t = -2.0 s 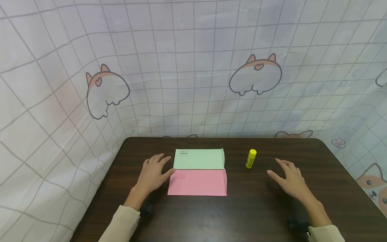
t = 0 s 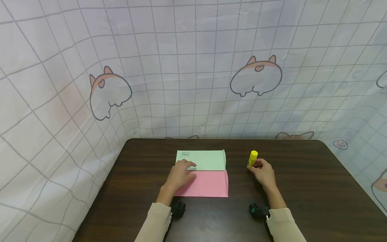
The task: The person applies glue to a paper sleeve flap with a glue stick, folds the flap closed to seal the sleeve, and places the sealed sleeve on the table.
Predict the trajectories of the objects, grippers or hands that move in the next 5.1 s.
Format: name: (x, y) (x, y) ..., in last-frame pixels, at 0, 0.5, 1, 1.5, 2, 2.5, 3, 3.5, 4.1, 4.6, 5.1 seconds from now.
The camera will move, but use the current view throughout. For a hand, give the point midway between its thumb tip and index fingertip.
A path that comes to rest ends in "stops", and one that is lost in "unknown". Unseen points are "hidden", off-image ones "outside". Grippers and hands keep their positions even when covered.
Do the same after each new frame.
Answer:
yellow glue stick: (252, 160) (251, 160) (249, 160) (244, 158) (242, 156) (238, 154) (232, 157) (226, 161) (223, 165) (221, 166) (220, 167)
yellow glue stick cap: (254, 154) (253, 154) (253, 154) (249, 151) (243, 146) (235, 145) (225, 149) (216, 156) (212, 161) (209, 163) (208, 165)
left hand: (196, 168) (195, 171) (195, 171) (195, 171) (195, 169) (199, 166) (202, 162) (206, 162) (207, 160) (208, 161) (208, 163)
right hand: (248, 162) (247, 162) (244, 162) (239, 159) (238, 157) (235, 157) (232, 158) (226, 163) (223, 165) stops

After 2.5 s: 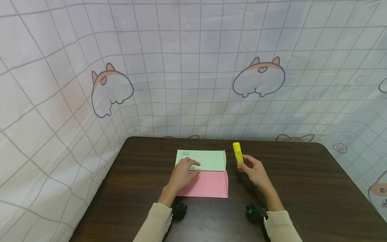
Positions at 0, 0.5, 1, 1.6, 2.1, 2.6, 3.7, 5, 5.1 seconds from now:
yellow glue stick: (239, 155) (233, 157) (227, 162) (224, 166) (222, 167) stops
yellow glue stick cap: (236, 146) (226, 150) (217, 157) (213, 162) (210, 163) stops
left hand: (200, 166) (203, 163) (207, 162) (208, 160) (209, 162) stops
right hand: (236, 158) (233, 159) (227, 164) (224, 166) stops

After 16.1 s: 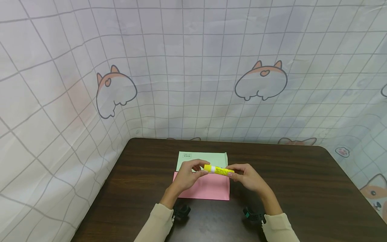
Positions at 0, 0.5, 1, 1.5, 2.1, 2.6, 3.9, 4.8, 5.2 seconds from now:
yellow glue stick cap: (207, 168) (207, 168) (207, 167) (206, 167) (205, 166) (204, 165) (197, 161) (184, 157) (176, 158)
left hand: (208, 167) (208, 166) (207, 166) (207, 166) (206, 165) (205, 164) (199, 161) (186, 156) (179, 156)

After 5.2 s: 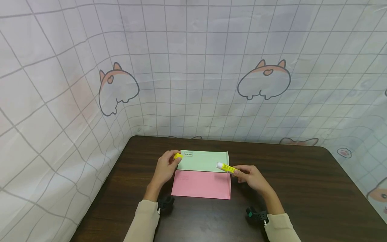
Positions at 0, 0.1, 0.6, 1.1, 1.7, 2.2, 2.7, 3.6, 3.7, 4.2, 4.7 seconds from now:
yellow glue stick: (227, 168) (227, 168) (229, 169) (230, 169) (230, 170) (230, 170) (230, 169) (225, 166) (225, 165) (221, 165) (217, 167)
yellow glue stick cap: (178, 157) (176, 157) (172, 160) (171, 164) stops
left hand: (181, 154) (180, 155) (176, 159) (175, 162) (174, 165) (173, 165) (175, 161) (191, 155) (193, 156) (204, 158) (208, 160)
right hand: (231, 169) (231, 169) (232, 169) (233, 170) (233, 170) (233, 171) (233, 170) (229, 167) (228, 166) (224, 166) (220, 168)

